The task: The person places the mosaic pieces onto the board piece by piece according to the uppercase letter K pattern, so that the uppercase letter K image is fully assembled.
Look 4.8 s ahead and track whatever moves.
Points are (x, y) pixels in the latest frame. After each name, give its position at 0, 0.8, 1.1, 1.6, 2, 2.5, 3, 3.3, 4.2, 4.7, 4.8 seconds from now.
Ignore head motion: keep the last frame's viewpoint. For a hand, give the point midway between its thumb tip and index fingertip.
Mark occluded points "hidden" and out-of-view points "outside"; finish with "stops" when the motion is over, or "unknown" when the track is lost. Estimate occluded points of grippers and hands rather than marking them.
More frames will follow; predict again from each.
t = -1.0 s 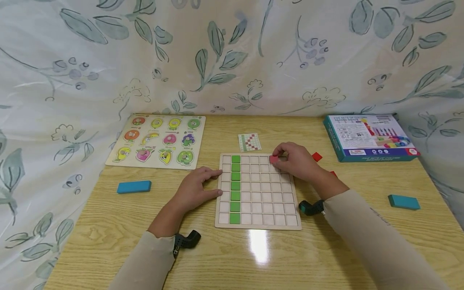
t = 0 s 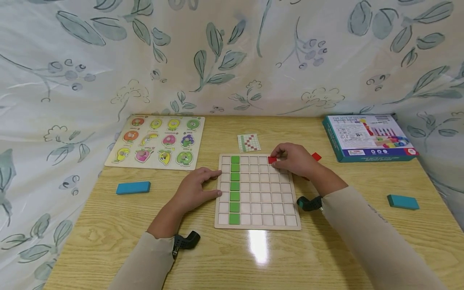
red square mosaic tile: (331, 174) (331, 174) (331, 174) (331, 174) (331, 174) (330, 177) (331, 176) (330, 173) (298, 166) (281, 166) (276, 167)
right hand: (274, 162) (284, 160) (294, 163) (317, 168) (328, 173) (330, 177) (332, 177) (331, 175) (299, 168) (281, 168) (277, 168)

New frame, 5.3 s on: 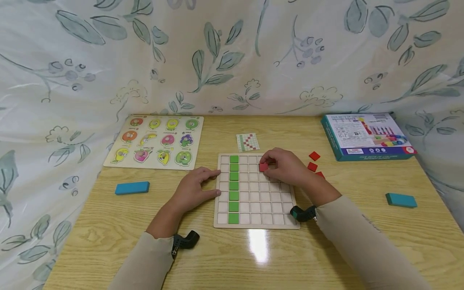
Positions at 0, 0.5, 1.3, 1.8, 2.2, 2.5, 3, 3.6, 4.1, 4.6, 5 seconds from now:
red square mosaic tile: (320, 174) (320, 174) (320, 174) (320, 174) (320, 174) (320, 174) (320, 174) (319, 178) (318, 179) (314, 178) (301, 177)
right hand: (265, 169) (264, 169) (263, 170) (268, 170) (281, 171) (291, 173) (310, 176) (319, 178) (319, 180) (315, 180) (302, 178)

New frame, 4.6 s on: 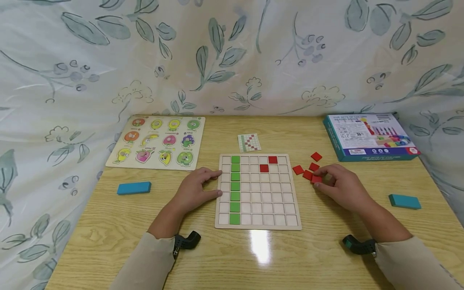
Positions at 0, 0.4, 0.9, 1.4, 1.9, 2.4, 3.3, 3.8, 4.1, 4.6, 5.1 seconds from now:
red square mosaic tile: (316, 179) (303, 177) (282, 177) (262, 176) (255, 175) stops
right hand: (317, 180) (304, 179) (282, 179) (262, 177) (255, 177) (254, 178) (257, 178) (270, 177) (283, 176) (301, 175) (309, 176)

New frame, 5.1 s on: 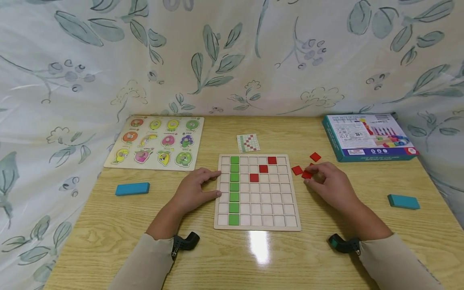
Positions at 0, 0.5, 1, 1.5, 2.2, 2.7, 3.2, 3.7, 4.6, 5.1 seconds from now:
red square mosaic tile: (307, 175) (306, 176) (306, 177) (296, 178) (275, 182) (257, 184) (246, 186) stops
right hand: (308, 176) (308, 177) (307, 178) (297, 179) (274, 183) (258, 185) (247, 186) stops

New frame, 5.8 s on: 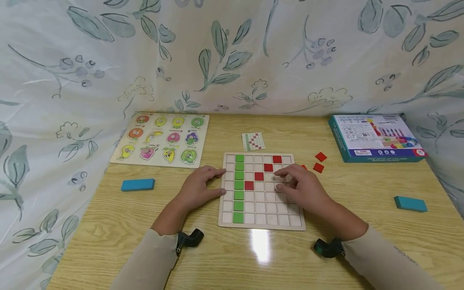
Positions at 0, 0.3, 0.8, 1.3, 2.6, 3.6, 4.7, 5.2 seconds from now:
red square mosaic tile: (304, 167) (304, 167) (304, 167) (302, 174) (290, 180) (260, 195) stops
right hand: (278, 182) (291, 174) (303, 172) (302, 174) (290, 182) (260, 198) (259, 199) (276, 192)

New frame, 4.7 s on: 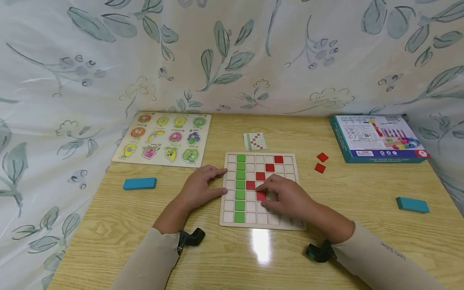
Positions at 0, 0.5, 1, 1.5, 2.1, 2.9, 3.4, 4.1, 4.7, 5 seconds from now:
red square mosaic tile: (320, 168) (320, 168) (320, 168) (320, 168) (319, 169) (305, 180) (276, 206) (274, 207) stops
right hand: (261, 199) (277, 191) (308, 182) (325, 171) (323, 171) (308, 182) (278, 208) (276, 209) (275, 211) (275, 207)

